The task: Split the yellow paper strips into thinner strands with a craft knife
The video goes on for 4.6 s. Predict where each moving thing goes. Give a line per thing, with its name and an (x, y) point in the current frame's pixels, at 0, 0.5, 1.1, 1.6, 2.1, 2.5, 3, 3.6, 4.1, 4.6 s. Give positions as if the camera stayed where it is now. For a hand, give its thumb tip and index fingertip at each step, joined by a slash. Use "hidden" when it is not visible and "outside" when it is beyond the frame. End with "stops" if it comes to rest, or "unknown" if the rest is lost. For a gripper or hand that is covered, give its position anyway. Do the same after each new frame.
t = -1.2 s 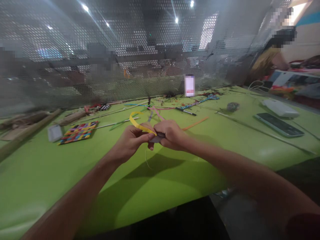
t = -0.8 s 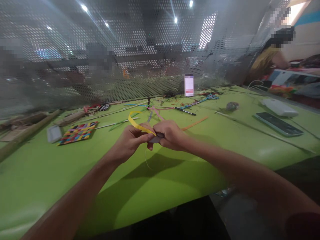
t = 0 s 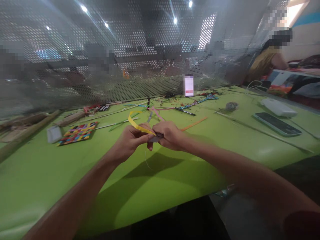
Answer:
orange and black craft knife: (161, 135) (161, 135) (160, 135) (160, 136) (160, 136) (160, 135) (160, 136) (160, 135) (163, 129) (162, 127)
left hand: (154, 136)/(156, 139) (154, 136)/(155, 139) (155, 136)/(156, 142) (156, 135)/(156, 143) (155, 136)/(156, 143) (155, 137)/(156, 142) (156, 137)/(156, 145) (157, 137)/(155, 146) (152, 132)/(151, 136) (155, 133)/(154, 135)
right hand: (154, 137)/(153, 142) (152, 135)/(155, 140) (151, 136)/(154, 142) (151, 136)/(153, 142) (150, 136)/(152, 143) (150, 136)/(152, 143) (150, 136)/(153, 144) (151, 137)/(152, 145) (157, 130)/(161, 134) (155, 131)/(155, 132)

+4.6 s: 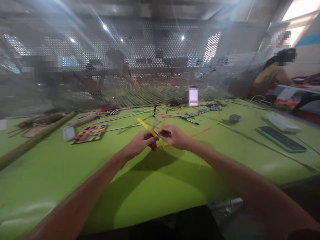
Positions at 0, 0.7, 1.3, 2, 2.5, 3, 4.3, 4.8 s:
yellow paper strip: (146, 126) (152, 128) (153, 126) (147, 128) stops
orange and black craft knife: (167, 134) (171, 128) (183, 139) (174, 131) (173, 132) (167, 139) stops
right hand: (160, 137)/(160, 139) (165, 129)/(167, 130) (182, 157)/(181, 151) (163, 133)/(167, 136) (166, 132)/(175, 135) (162, 137)/(164, 142) (159, 139)/(160, 142) (160, 139)/(161, 142)

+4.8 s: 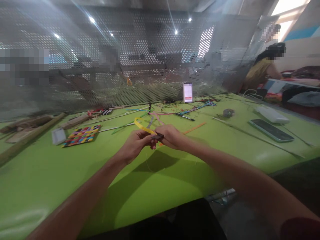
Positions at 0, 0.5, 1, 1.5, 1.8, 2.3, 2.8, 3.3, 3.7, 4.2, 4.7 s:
orange and black craft knife: (161, 137) (161, 137) (161, 137) (161, 137) (161, 137) (161, 136) (166, 124) (166, 128) (166, 128) (166, 129) (168, 126)
right hand: (156, 136)/(157, 140) (154, 135)/(156, 140) (154, 135)/(155, 142) (154, 136)/(155, 143) (154, 136)/(155, 143) (154, 137)/(156, 142) (157, 129)/(156, 131) (157, 132)/(158, 135) (157, 132)/(158, 135) (159, 134)/(161, 135) (159, 134)/(158, 135)

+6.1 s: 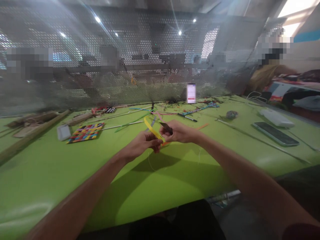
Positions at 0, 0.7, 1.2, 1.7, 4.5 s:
yellow paper strip: (151, 129) (150, 127) (152, 127) (158, 131) (165, 146)
orange and black craft knife: (169, 129) (169, 129) (166, 127) (165, 122) hidden
left hand: (164, 141)/(161, 147) (164, 141)/(160, 146) (164, 142)/(160, 147) (167, 149)/(162, 156) (155, 182)/(153, 182)
right hand: (166, 138)/(166, 137) (162, 136)/(163, 137) (159, 129)/(163, 132) (160, 124)/(158, 122) unknown

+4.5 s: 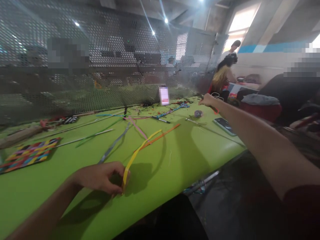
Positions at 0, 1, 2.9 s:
yellow paper strip: (135, 153) (136, 149) (102, 161)
orange and black craft knife: hidden (209, 108) (152, 158)
left hand: (123, 195)/(122, 194) (134, 180)/(131, 183) (120, 182)/(120, 183)

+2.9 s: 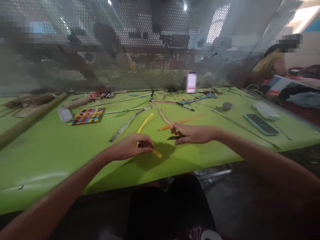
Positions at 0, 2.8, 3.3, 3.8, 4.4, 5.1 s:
orange and black craft knife: (181, 137) (185, 145) (187, 145) (185, 137) (180, 129) (191, 126)
right hand: (174, 143)/(174, 138) (165, 153)/(168, 157) (166, 151)/(171, 156) (171, 137)/(168, 139) (168, 133)/(167, 134) (163, 140)/(164, 141)

